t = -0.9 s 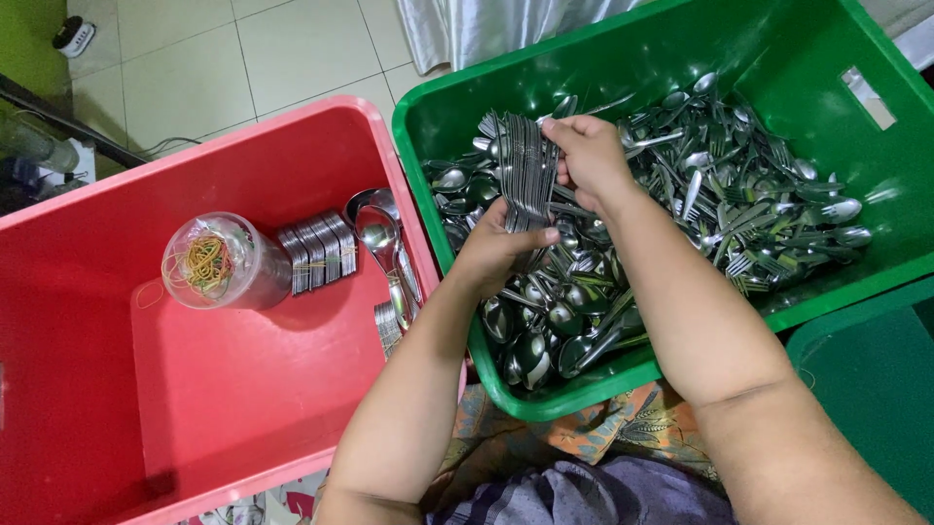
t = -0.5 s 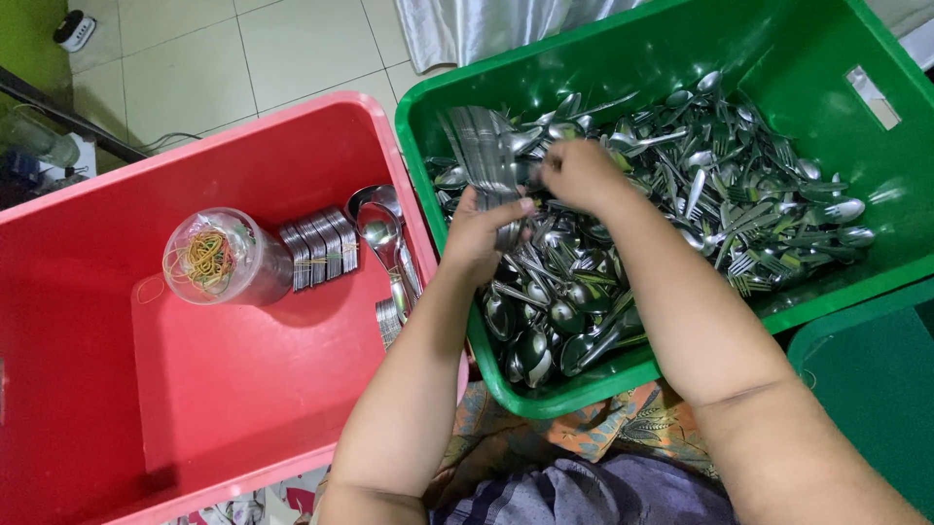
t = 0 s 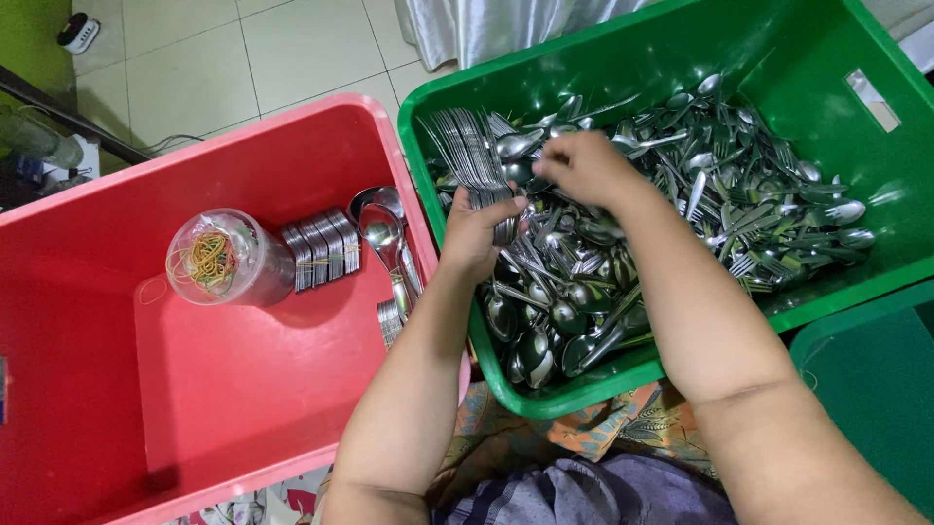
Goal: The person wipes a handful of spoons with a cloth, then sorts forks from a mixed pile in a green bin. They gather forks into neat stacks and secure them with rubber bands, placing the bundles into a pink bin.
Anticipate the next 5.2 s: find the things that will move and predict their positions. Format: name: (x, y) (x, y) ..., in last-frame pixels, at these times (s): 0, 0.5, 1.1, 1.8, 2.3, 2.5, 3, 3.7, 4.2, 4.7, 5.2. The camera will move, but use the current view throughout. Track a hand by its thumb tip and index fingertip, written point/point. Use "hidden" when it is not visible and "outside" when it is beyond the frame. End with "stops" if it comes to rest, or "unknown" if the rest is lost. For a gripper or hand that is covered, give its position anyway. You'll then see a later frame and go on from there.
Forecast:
stack of metal forks: (476, 168) (529, 165) (512, 147) (517, 146) (523, 151) stops
left hand: (524, 198)/(493, 183) (554, 240)/(531, 201) (551, 222)/(526, 188) (552, 219)/(526, 188) (556, 224)/(529, 193) (555, 223)/(528, 193) (549, 214)/(526, 190) (550, 215)/(529, 189) (549, 226)/(539, 184) (550, 221)/(535, 187) (552, 217)/(535, 185)
right hand: (549, 174)/(544, 176) (571, 114)/(569, 104) (536, 123)/(539, 117) (541, 122)/(549, 116) (539, 129)/(546, 112) (538, 129)/(548, 117) (540, 127)/(550, 114) (545, 132)/(557, 114) (550, 133)/(555, 96) (541, 134)/(551, 109) (545, 132)/(550, 120)

